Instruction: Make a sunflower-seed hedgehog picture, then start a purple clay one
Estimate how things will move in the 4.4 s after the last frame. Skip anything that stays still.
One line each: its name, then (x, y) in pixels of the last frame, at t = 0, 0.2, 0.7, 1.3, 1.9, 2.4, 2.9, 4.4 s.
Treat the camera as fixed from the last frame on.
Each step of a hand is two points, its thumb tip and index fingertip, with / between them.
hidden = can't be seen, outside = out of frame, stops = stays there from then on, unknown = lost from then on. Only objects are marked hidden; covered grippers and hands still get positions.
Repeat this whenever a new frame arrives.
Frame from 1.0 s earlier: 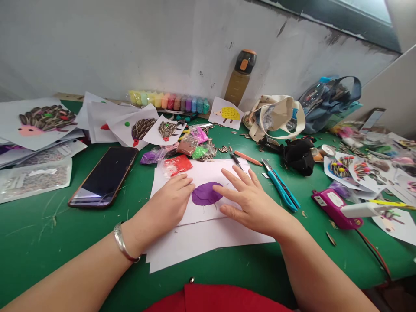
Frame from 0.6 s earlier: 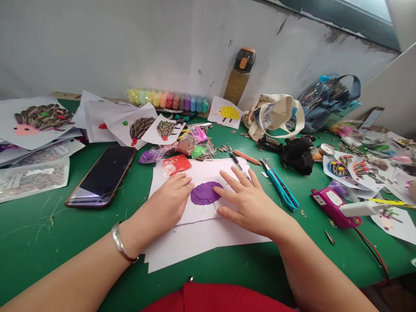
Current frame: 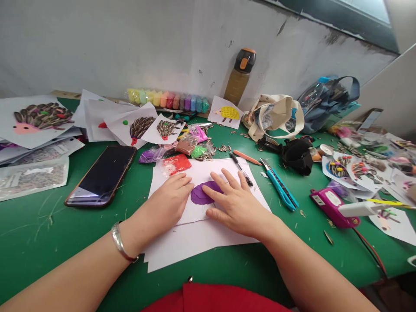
right hand: (208, 211)/(204, 189) (204, 212)/(200, 188) (215, 200)/(212, 184) (220, 193)/(215, 178) (221, 208)/(211, 192) (218, 189)/(220, 167) (216, 187)/(218, 169) (205, 196)/(208, 171)

